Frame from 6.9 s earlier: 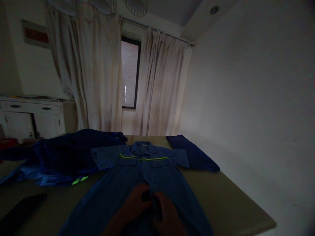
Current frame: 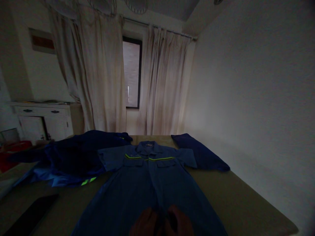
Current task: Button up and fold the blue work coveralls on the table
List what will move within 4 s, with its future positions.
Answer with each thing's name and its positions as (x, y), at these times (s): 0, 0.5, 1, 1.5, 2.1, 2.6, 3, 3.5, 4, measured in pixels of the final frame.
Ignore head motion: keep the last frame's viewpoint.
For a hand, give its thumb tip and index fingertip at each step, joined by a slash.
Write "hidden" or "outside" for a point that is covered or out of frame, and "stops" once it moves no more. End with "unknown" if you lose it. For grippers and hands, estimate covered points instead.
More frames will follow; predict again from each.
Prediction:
blue short-sleeved work coveralls with yellow chest stripe: (152, 180) (151, 180) (151, 184) stops
left hand: (156, 226)/(159, 220) (154, 227)/(158, 226) (156, 225)/(157, 228) (155, 225)/(159, 223) (156, 224)/(159, 229) (155, 227)/(159, 227) (155, 229)/(159, 226) (154, 230)/(161, 224) (151, 234)/(158, 230)
right hand: (165, 219)/(166, 218) (162, 215)/(164, 221) (160, 217)/(163, 220) (162, 216)/(164, 220) (163, 225)/(165, 225) (164, 225)/(164, 225) (163, 224)/(162, 224) (163, 219)/(163, 222) (162, 227)/(161, 227)

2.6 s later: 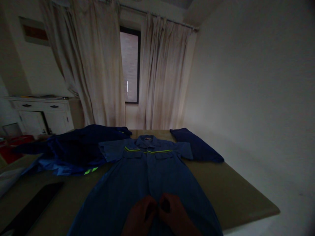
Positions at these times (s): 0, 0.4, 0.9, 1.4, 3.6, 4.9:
left hand: (153, 210)/(156, 210) (152, 211)/(156, 209) (152, 213)/(158, 208) (149, 216)/(155, 212) (154, 211)/(154, 215) unknown
right hand: (160, 208)/(160, 208) (159, 208)/(159, 208) (160, 204)/(160, 206) (159, 210)/(158, 210) (160, 217)/(160, 214) (161, 213)/(159, 209)

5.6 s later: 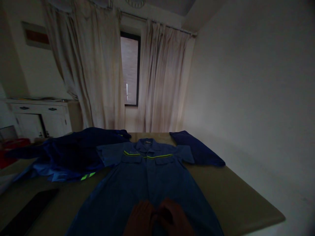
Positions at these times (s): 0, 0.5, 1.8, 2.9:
left hand: (151, 213)/(154, 216) (153, 213)/(155, 214) (151, 218)/(153, 217) (152, 221)/(151, 224)

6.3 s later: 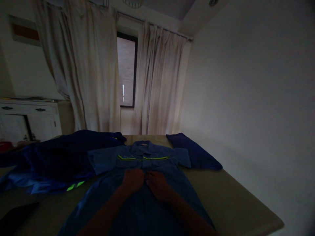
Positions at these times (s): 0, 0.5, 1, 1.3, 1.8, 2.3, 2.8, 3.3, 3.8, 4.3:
left hand: (143, 175)/(142, 178) (140, 177)/(143, 182) (146, 193)/(149, 191) (146, 191)/(148, 192) (146, 191)/(150, 194) (146, 191)/(148, 193) (146, 192)/(148, 194) (145, 192)/(148, 194) (145, 191)/(151, 185) (146, 190)/(152, 188)
right hand: (148, 180)/(143, 178) (153, 195)/(148, 184) (154, 188)/(153, 186) (154, 187)/(154, 188) (152, 190)/(156, 188) (154, 190)/(155, 189) (151, 192)/(152, 192) (151, 192)/(151, 192) (148, 189)/(150, 192) (149, 189)/(149, 190)

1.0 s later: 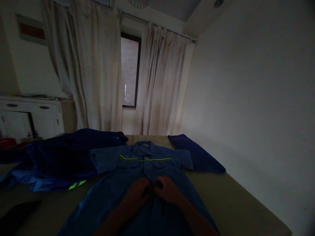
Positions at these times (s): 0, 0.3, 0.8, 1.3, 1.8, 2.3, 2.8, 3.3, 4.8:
left hand: (147, 194)/(150, 192) (147, 192)/(149, 194) (148, 193)/(152, 196) (147, 193)/(149, 195) (147, 194)/(149, 196) (147, 194)/(149, 196) (147, 192)/(153, 187) (147, 192)/(154, 190) (152, 187)/(149, 188)
right hand: (155, 190)/(155, 188) (155, 189)/(156, 189) (154, 192)/(158, 190) (156, 192)/(157, 191) (153, 194)/(154, 194) (153, 194)/(153, 194) (150, 191)/(152, 194) (151, 190)/(151, 192) (154, 191)/(153, 190)

